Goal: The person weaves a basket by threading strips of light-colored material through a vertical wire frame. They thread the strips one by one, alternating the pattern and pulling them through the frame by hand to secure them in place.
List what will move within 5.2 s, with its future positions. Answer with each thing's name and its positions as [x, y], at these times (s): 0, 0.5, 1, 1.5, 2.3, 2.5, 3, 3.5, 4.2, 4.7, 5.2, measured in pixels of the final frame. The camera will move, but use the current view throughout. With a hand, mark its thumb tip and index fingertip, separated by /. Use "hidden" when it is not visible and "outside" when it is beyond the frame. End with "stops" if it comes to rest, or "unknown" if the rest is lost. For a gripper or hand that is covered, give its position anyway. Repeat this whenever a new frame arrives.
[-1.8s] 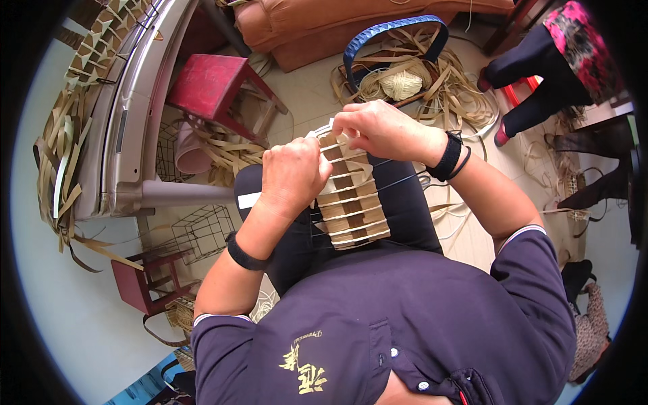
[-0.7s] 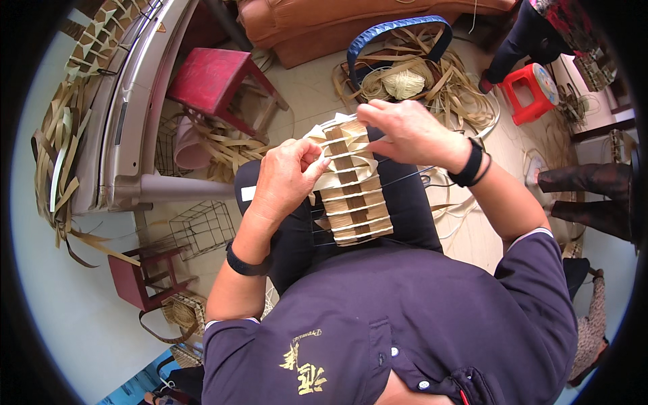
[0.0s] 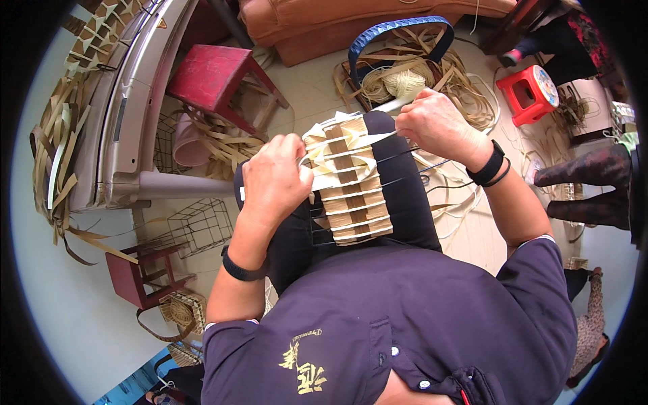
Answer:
long cream weaving strip: [373, 139] [308, 151] [292, 153] [266, 162] [245, 172] [257, 163] [261, 152] [308, 168] [307, 172] [300, 178] [297, 184]
left hand: [297, 165]/[292, 159] [296, 156]/[286, 145] [283, 160]/[274, 143] [172, 198]/[169, 205] [206, 232]/[202, 216] [229, 160]/[233, 126] [226, 167]/[221, 169] [309, 174]/[300, 159] [297, 168]/[287, 167] [271, 179]/[262, 179] [264, 173]/[265, 172]
right hand: [409, 129]/[414, 134] [397, 137]/[399, 141] [404, 135]/[410, 138] [426, 130]/[432, 131] [372, 166]/[374, 161] [360, 156]/[363, 153] [369, 156]/[375, 154] [379, 157]/[383, 156] [374, 157]/[378, 154] [398, 150]/[394, 146] [382, 145]/[380, 138]

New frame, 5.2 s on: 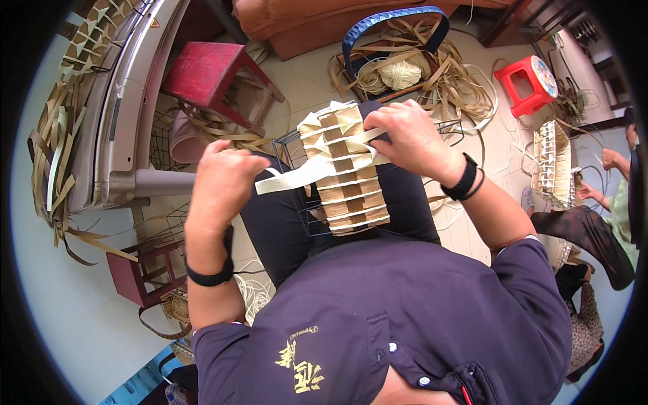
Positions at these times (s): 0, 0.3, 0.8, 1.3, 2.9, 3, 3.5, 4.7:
long cream weaving strip: [294, 175] [296, 171] [295, 174] [295, 175] [285, 179] [284, 179] [293, 174] [280, 178]
left hand: [260, 165]/[262, 164] [247, 177]/[251, 168] [246, 171]/[250, 164] [264, 163]/[265, 160] [372, 161]/[365, 158] [372, 159]/[364, 157] [268, 183]/[255, 159] [248, 184]/[246, 171]
right hand: [379, 134]/[377, 127] [438, 121]/[434, 124] [444, 108]/[450, 114] [431, 108]/[433, 113] [372, 149]/[365, 133] [368, 149]/[362, 134] [373, 151]/[367, 140] [371, 145]/[362, 147]

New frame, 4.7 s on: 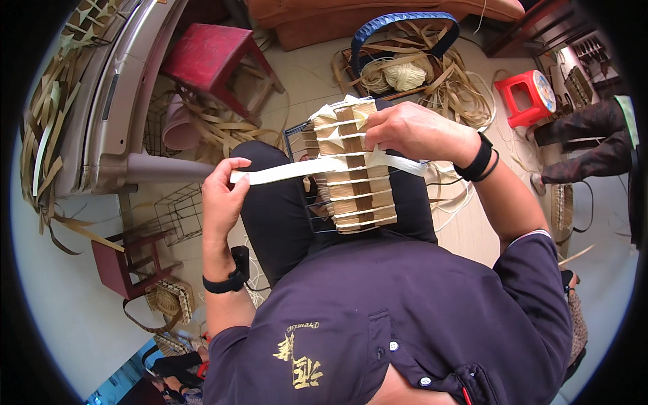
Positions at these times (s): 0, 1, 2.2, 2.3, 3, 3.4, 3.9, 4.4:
long cream weaving strip: [286, 171] [292, 168] [269, 192] [270, 192] [247, 176] [240, 184] [228, 183] [226, 204]
left hand: [249, 175]/[248, 161] [299, 197]/[288, 195] [221, 215]/[215, 214] [232, 226]/[233, 208] [167, 190]/[172, 185] [260, 163]/[272, 149] [123, 227]/[131, 217] [151, 199]/[149, 202]
right hand: [383, 144]/[374, 145] [376, 152]/[371, 150] [372, 160]/[363, 152] [372, 160]/[364, 152] [377, 155]/[368, 153] [373, 153]/[361, 152] [372, 157]/[358, 155] [383, 153]/[368, 151]

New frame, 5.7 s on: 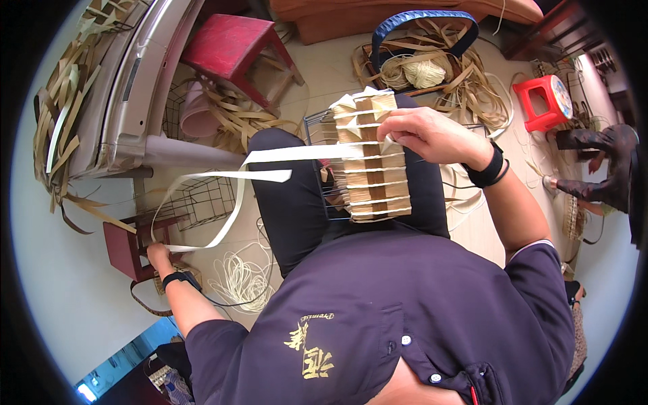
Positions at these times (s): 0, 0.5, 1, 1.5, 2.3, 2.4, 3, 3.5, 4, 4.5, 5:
long cream weaving strip: [243, 172] [286, 153] [277, 168] [240, 196] [258, 171] [261, 174] [248, 183] [237, 173] [230, 176] [172, 184] [237, 196]
left hand: [161, 233]/[159, 230] [252, 167]/[247, 129] [227, 195]/[228, 193] [183, 228]/[176, 229] [219, 180]/[225, 198] [241, 183]/[244, 207] [244, 186]/[237, 207] [232, 167]/[228, 178] [216, 183]/[212, 195] [105, 248]/[114, 256] [223, 229]/[225, 216]
right hand: [399, 138]/[384, 137] [403, 139]/[388, 135] [404, 145]/[390, 136] [403, 144]/[390, 135] [380, 140]/[361, 120] [330, 170]/[303, 142] [251, 182]/[250, 168] [253, 182]/[261, 168] [240, 175]/[249, 174] [234, 135]/[249, 144] [256, 144]/[264, 135]

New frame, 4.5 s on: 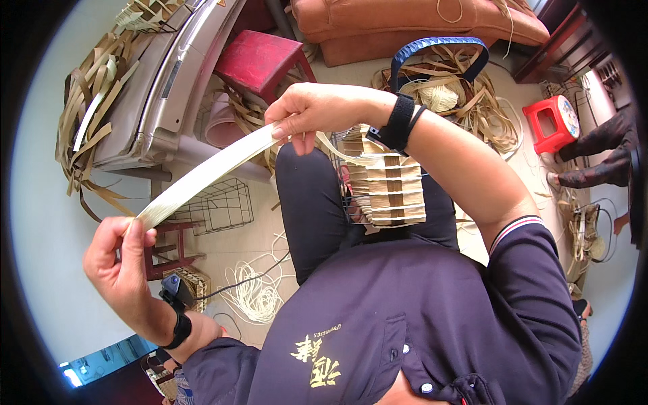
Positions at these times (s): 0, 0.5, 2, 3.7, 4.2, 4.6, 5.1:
long cream weaving strip: [213, 170] [265, 195] [262, 164] [283, 154] [287, 150] [282, 155] [282, 156]
left hand: [135, 219]/[142, 228] [247, 226]/[250, 213] [287, 206]/[296, 208] [364, 170]/[355, 172] [377, 169]/[371, 169] [364, 172]/[366, 167] [372, 175]/[374, 171]
right hand: [272, 137]/[283, 146] [287, 149]/[294, 142] [356, 229]/[347, 204] [405, 192]/[408, 180] [403, 187]/[407, 178] [406, 184]/[391, 176] [404, 188]/[392, 178]

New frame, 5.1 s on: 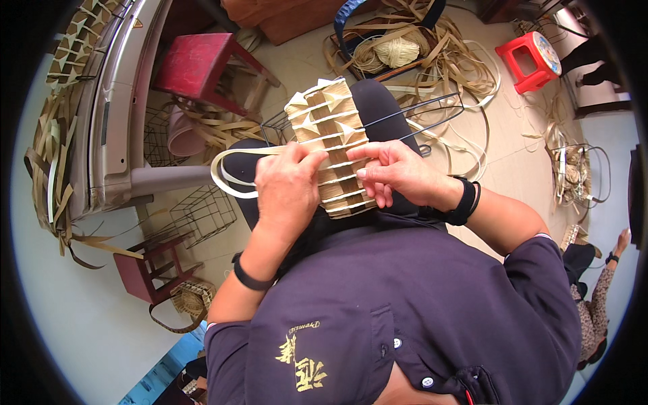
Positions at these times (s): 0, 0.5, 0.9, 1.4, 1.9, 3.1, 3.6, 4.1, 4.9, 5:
wire basket frame with woven strips: [332, 150] [335, 150] [333, 150] [334, 152] [335, 151] [317, 175] stops
long cream weaving strip: [215, 170] [217, 173] [217, 177] [379, 140] [437, 124] [403, 307] hidden [344, 116] [348, 288] [381, 303]
left hand: [317, 163]/[319, 158] [321, 157]/[321, 148] [325, 159]/[325, 151] [291, 145]/[287, 144] [306, 148]/[302, 140] [426, 326]/[420, 327] unknown
right hand: [358, 170]/[345, 159] [365, 153]/[358, 142] [356, 151]/[363, 146] [433, 116]/[433, 113] [523, 98]/[523, 96] [430, 393]/[430, 387] [362, 381]/[209, 187] [401, 125]/[373, 134] [396, 231]/[377, 211] [397, 270]/[366, 240]

